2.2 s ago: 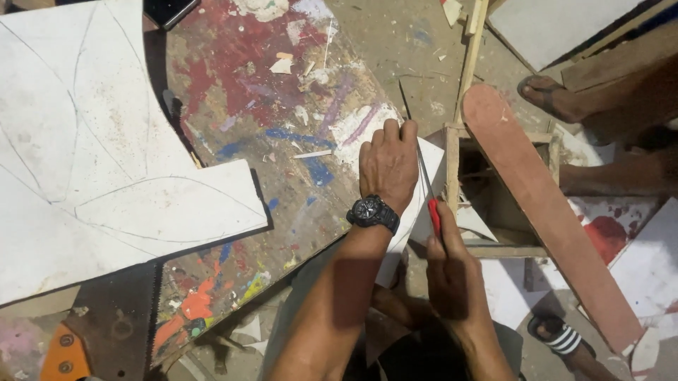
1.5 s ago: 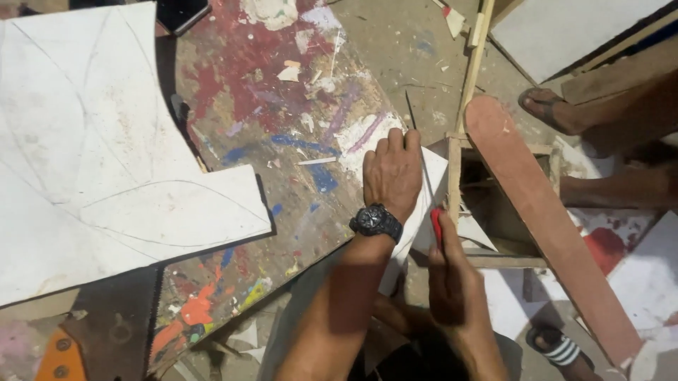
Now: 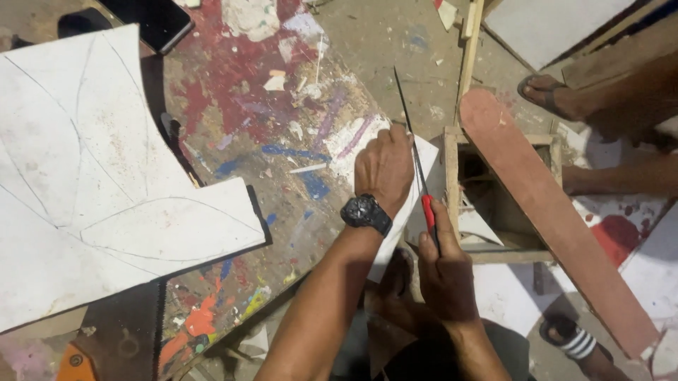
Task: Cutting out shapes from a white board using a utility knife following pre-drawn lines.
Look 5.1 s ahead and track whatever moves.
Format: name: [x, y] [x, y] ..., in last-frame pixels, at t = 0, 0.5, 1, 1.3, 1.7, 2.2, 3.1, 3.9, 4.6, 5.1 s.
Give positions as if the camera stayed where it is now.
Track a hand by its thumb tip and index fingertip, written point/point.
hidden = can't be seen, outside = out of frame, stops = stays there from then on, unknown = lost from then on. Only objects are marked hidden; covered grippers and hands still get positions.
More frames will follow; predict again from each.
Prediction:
red-handled hand saw: [421, 175] [429, 182] [421, 170] [432, 209] [422, 176] [424, 183] [447, 236] [427, 182] [426, 188] [424, 182]
right hand: [427, 239]/[435, 203] [438, 254]/[444, 215] [431, 229]/[434, 192] [445, 272]/[441, 229] [435, 238]/[436, 198] [441, 242]/[437, 204] [461, 289]/[455, 243] [436, 236]/[437, 196] [440, 255]/[439, 210] [439, 247]/[437, 210]

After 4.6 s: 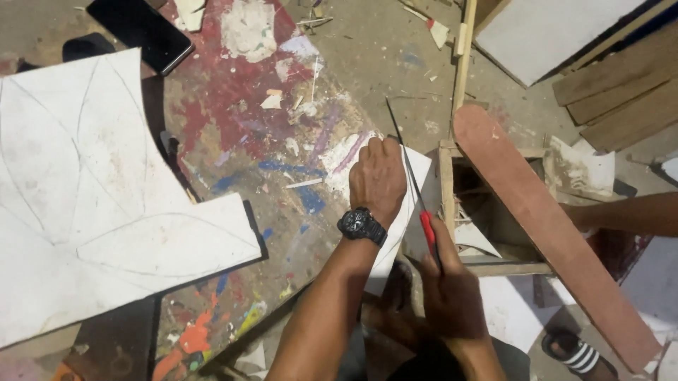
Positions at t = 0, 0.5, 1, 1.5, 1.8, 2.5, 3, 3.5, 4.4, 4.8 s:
red-handled hand saw: [418, 194] [416, 188] [434, 237] [418, 188] [416, 182] [445, 234] [439, 232] [434, 234] [426, 210] [426, 221]
right hand: [433, 261]/[431, 215] [432, 253]/[430, 215] [450, 311]/[447, 268] [433, 251]/[436, 211] [425, 241]/[431, 203] [462, 312]/[463, 269] [449, 311]/[461, 272] [442, 313]/[447, 266] [435, 281]/[437, 236] [426, 304]/[438, 245]

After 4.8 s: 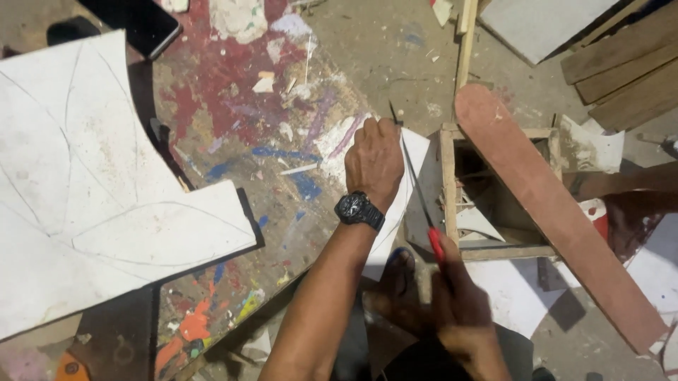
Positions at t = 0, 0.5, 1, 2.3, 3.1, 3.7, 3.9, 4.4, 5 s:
red-handled hand saw: [425, 206] [433, 230] [428, 226] [415, 176] [412, 178] [425, 209] [410, 163] [431, 230] [426, 205]
right hand: [425, 290]/[437, 231] [454, 315]/[445, 262] [447, 307]/[444, 258] [428, 240]/[427, 199] [419, 237]/[424, 199] [440, 274]/[436, 229] [422, 224]/[419, 185] [447, 302]/[449, 263] [442, 279]/[437, 233]

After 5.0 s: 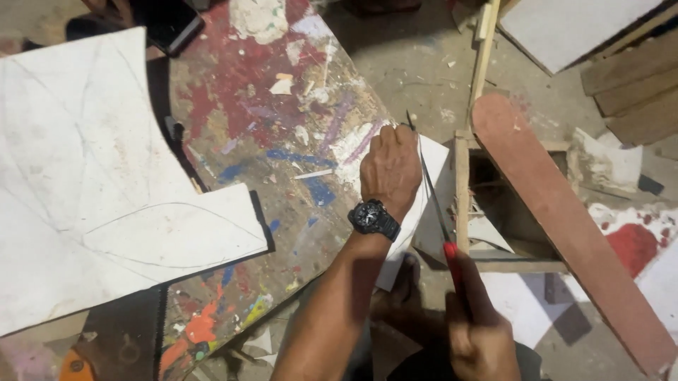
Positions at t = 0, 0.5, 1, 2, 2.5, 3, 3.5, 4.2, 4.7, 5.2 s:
red-handled hand saw: [441, 219] [425, 185] [437, 228] [430, 208] [428, 199] [433, 200] [440, 232] [431, 201] [450, 256] [440, 239]
right hand: [456, 296]/[451, 248] [434, 246]/[433, 207] [454, 297]/[450, 253] [444, 278]/[446, 230] [430, 268]/[437, 223] [435, 277]/[444, 226] [453, 300]/[451, 259] [441, 275]/[440, 232] [445, 292]/[443, 246] [451, 305]/[448, 256]

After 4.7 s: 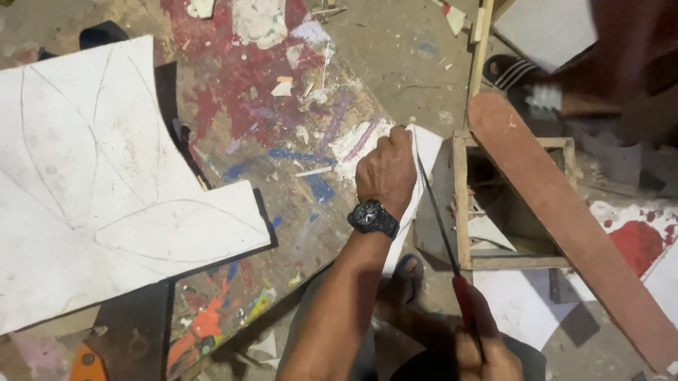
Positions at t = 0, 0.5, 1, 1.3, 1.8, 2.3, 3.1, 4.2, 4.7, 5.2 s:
red-handled hand saw: [448, 248] [438, 232] [423, 192] [418, 193] [450, 263] [432, 206] [423, 190] [431, 197] [430, 199] [446, 237]
left hand: [407, 133]/[400, 147] [405, 132]/[397, 141] [403, 131]/[396, 140] [403, 132]/[394, 139] [407, 131]/[398, 143] [407, 129]/[397, 142] [407, 132]/[400, 142] [410, 158]/[400, 122] stops
right hand: [444, 282]/[442, 238] [450, 295]/[447, 248] [428, 261]/[431, 214] [424, 253]/[429, 213] [461, 339]/[464, 295] [449, 287]/[445, 242] [435, 251]/[438, 209] [442, 267]/[445, 221] [441, 261]/[442, 221] [449, 279]/[449, 236]

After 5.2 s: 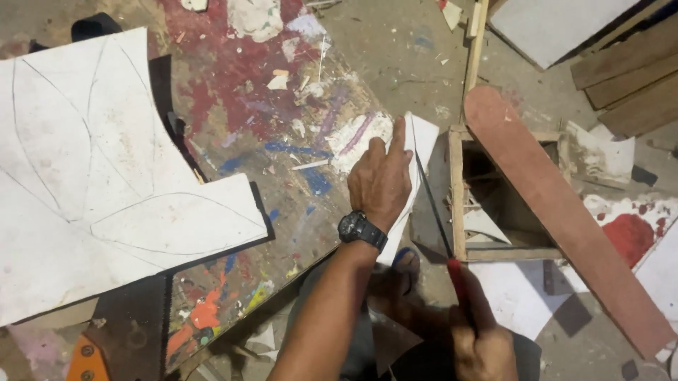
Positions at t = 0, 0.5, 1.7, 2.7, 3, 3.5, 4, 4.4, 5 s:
red-handled hand saw: [442, 233] [430, 202] [423, 179] [437, 231] [426, 196] [445, 234] [437, 211] [423, 188] [420, 179]
right hand: [445, 274]/[445, 231] [441, 273]/[440, 229] [430, 236]/[431, 196] [460, 304]/[458, 262] [439, 258]/[437, 217] [456, 309]/[455, 265] [452, 284]/[445, 236] [434, 254]/[433, 214] [434, 242]/[431, 198]

